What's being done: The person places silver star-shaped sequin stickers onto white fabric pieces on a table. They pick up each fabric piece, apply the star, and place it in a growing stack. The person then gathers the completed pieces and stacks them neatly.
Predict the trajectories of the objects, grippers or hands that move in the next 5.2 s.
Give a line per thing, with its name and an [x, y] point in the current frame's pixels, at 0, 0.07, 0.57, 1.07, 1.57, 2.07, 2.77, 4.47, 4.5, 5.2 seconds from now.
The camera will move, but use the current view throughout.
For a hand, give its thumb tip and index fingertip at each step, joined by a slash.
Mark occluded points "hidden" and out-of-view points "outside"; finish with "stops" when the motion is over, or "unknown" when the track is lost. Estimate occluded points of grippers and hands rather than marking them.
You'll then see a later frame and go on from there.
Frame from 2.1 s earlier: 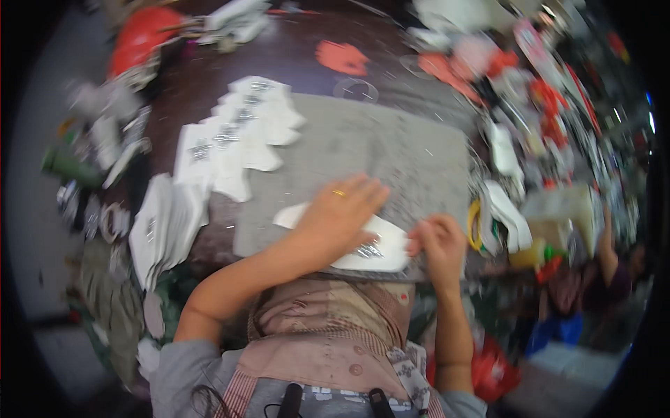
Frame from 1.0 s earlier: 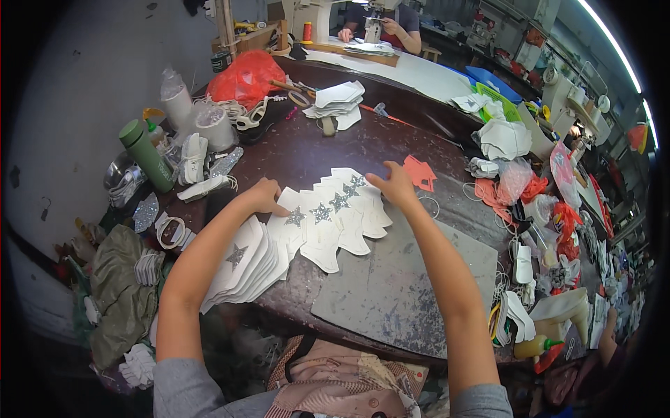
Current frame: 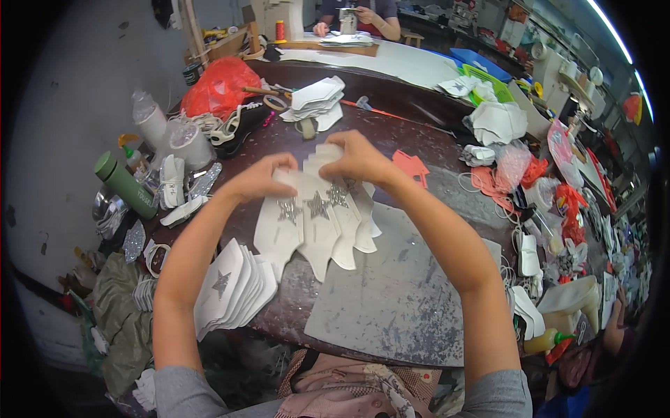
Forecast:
fanned bunch of white fabric pieces with stars: [322, 212] [336, 203] [458, 232] stops
thick stack of white fabric pieces: [234, 286] [234, 286] [234, 286] [234, 286] [234, 286] [234, 286] [234, 286] [235, 304] [235, 305] [373, 301]
white fabric piece with silver star: [280, 225] [291, 212] [414, 203] [409, 199] [374, 318] [399, 315] [408, 294] [224, 291] [224, 292] hidden
left hand: [292, 195]/[296, 177] [308, 184]/[316, 162] [456, 199]/[471, 185] [413, 199]/[405, 186] [395, 300]/[398, 292] [395, 300]/[401, 290] [397, 287]/[403, 275] [239, 291]/[234, 265] [239, 292]/[236, 266] [301, 308]/[271, 232]
right hand: [325, 174]/[325, 161] [346, 165]/[348, 150] [500, 225]/[515, 211] [456, 331]/[465, 321] [501, 309]/[514, 302] [499, 317]/[509, 311] [471, 328]/[475, 325] [473, 332]/[476, 329] [473, 333]/[476, 329] [370, 381]/[441, 295]

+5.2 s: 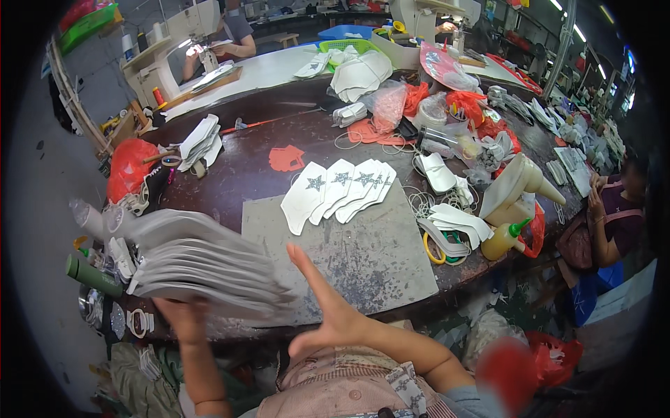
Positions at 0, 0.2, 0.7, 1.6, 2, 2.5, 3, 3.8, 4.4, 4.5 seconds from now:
thick stack of white fabric pieces: [207, 265] [288, 309] [271, 298] [241, 254] [271, 271] [272, 301] [275, 318] [292, 291] [321, 306] [322, 305]
left hand: [192, 297]/[165, 256] [281, 295]/[260, 274] [272, 281]/[250, 258] [255, 272]/[251, 251] [270, 265]/[267, 251] [259, 309]/[255, 275] [258, 314]/[254, 285] [288, 306]/[275, 285] [316, 332]/[287, 298] [316, 333]/[289, 298]
right hand: [284, 345]/[298, 246] [289, 313]/[301, 238] [282, 332]/[306, 233] [298, 324]/[313, 226] [295, 290]/[300, 247] [301, 337]/[312, 275] [293, 348]/[295, 306] [302, 309]/[304, 279] [314, 317]/[330, 272] [314, 317]/[330, 270]

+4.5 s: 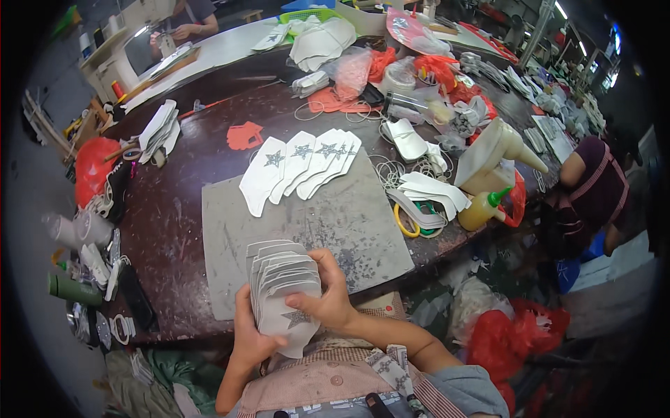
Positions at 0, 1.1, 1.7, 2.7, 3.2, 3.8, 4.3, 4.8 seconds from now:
thick stack of white fabric pieces: [285, 294] [267, 290] [262, 309] [290, 300] [281, 299] [275, 298] [240, 286] [142, 295]
left hand: [286, 321]/[255, 286] [240, 281]/[265, 270] [274, 293]/[308, 271] [300, 307]/[327, 286] [279, 296]/[304, 275] [274, 294]/[297, 271] [229, 298]/[234, 273] [141, 294]/[131, 281]
right hand: [281, 306]/[294, 253] [305, 299]/[287, 246] [294, 324]/[270, 246] [291, 354]/[267, 291] [343, 347]/[338, 255] [356, 304]/[338, 245] [316, 291]/[326, 257] [348, 252]/[352, 237]

